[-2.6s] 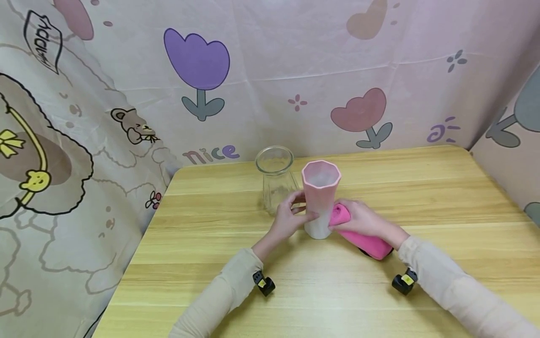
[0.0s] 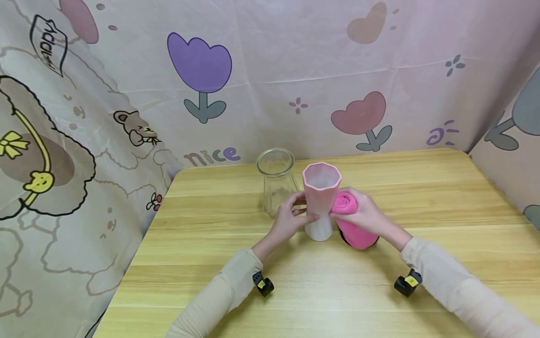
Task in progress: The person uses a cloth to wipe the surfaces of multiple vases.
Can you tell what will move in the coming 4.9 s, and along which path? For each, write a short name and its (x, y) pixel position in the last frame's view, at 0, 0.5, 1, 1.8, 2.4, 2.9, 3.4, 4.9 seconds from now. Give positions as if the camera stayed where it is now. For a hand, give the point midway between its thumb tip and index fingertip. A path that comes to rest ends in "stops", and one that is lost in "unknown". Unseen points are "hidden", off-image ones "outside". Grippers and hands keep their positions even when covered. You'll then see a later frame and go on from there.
rolled pink cloth: (354, 223) (362, 238) (363, 238) (353, 213) (355, 202) (361, 206) (364, 209) (357, 196)
right hand: (329, 204) (326, 227) (326, 229) (335, 192) (341, 180) (347, 184) (349, 186) (343, 178)

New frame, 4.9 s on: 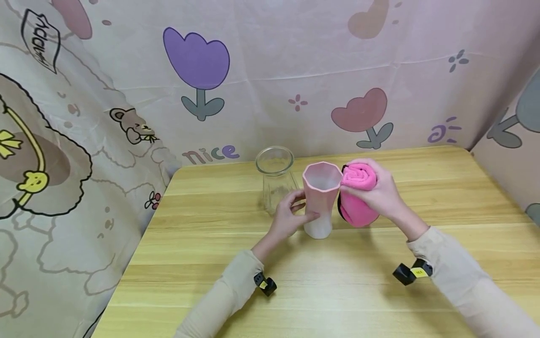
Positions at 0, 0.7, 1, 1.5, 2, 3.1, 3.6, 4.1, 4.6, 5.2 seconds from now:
rolled pink cloth: (358, 195) (354, 225) (358, 235) (362, 238) (356, 224) (353, 213) (362, 235) (363, 236) (354, 221) (360, 197)
right hand: (343, 177) (328, 206) (326, 219) (327, 229) (329, 204) (334, 194) (326, 221) (326, 226) (332, 200) (348, 176)

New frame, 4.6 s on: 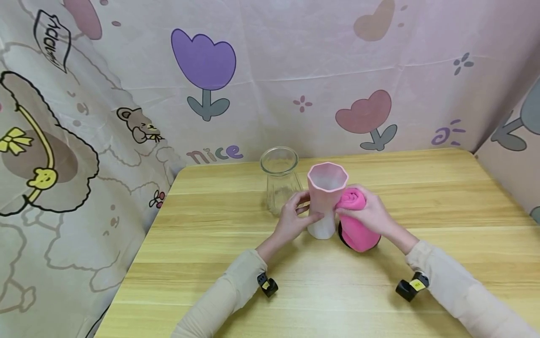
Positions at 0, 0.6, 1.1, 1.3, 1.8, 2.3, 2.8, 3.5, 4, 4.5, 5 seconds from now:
rolled pink cloth: (358, 222) (365, 197) (365, 200) (367, 201) (369, 206) (369, 215) (368, 193) (361, 221) (370, 238) (368, 235) (365, 213)
right hand: (336, 201) (352, 176) (354, 178) (356, 179) (358, 184) (354, 193) (354, 174) (337, 202) (333, 228) (334, 217) (344, 192)

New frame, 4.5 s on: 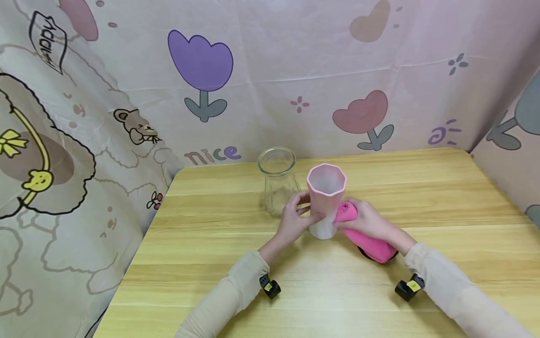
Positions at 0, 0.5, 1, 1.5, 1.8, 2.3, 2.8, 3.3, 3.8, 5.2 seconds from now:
rolled pink cloth: (365, 235) (362, 213) (361, 197) (358, 222) (362, 231) (368, 240) (366, 234) (361, 211) (362, 199) (373, 220)
right hand: (332, 217) (342, 192) (346, 177) (335, 203) (331, 212) (332, 231) (332, 217) (342, 189) (349, 176) (354, 198)

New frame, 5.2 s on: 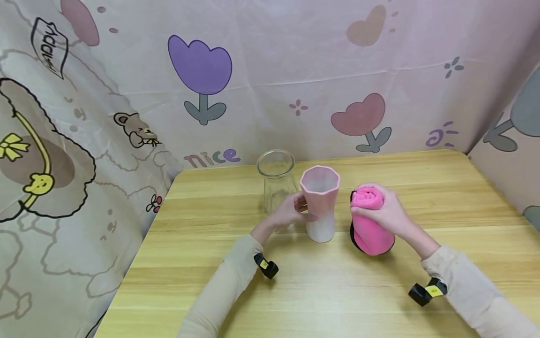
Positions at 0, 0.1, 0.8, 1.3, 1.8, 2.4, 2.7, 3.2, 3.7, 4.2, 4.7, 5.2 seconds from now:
rolled pink cloth: (370, 222) (370, 224) (359, 196) (355, 206) (362, 235) (365, 245) (364, 239) (355, 206) (354, 201) (350, 222) (362, 239) (365, 245)
right hand: (352, 200) (350, 202) (343, 177) (335, 189) (328, 217) (331, 235) (329, 219) (338, 184) (338, 180) (330, 202) (328, 222) (329, 234)

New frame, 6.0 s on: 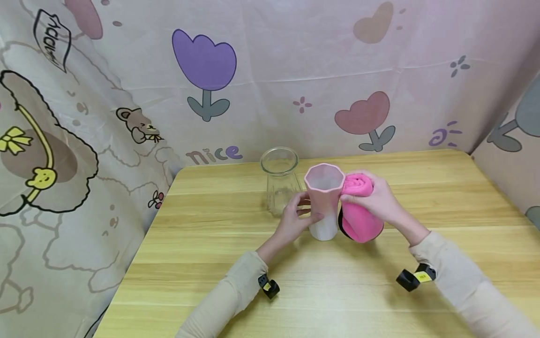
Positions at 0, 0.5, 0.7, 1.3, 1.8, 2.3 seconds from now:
rolled pink cloth: (359, 208) (362, 198) (371, 199) (418, 219) (408, 220) (392, 218)
left hand: (314, 205) (314, 205) (312, 208) (281, 215) (263, 212) (261, 211)
right hand: (340, 187) (347, 176) (359, 176) (390, 190) (385, 194) (376, 194)

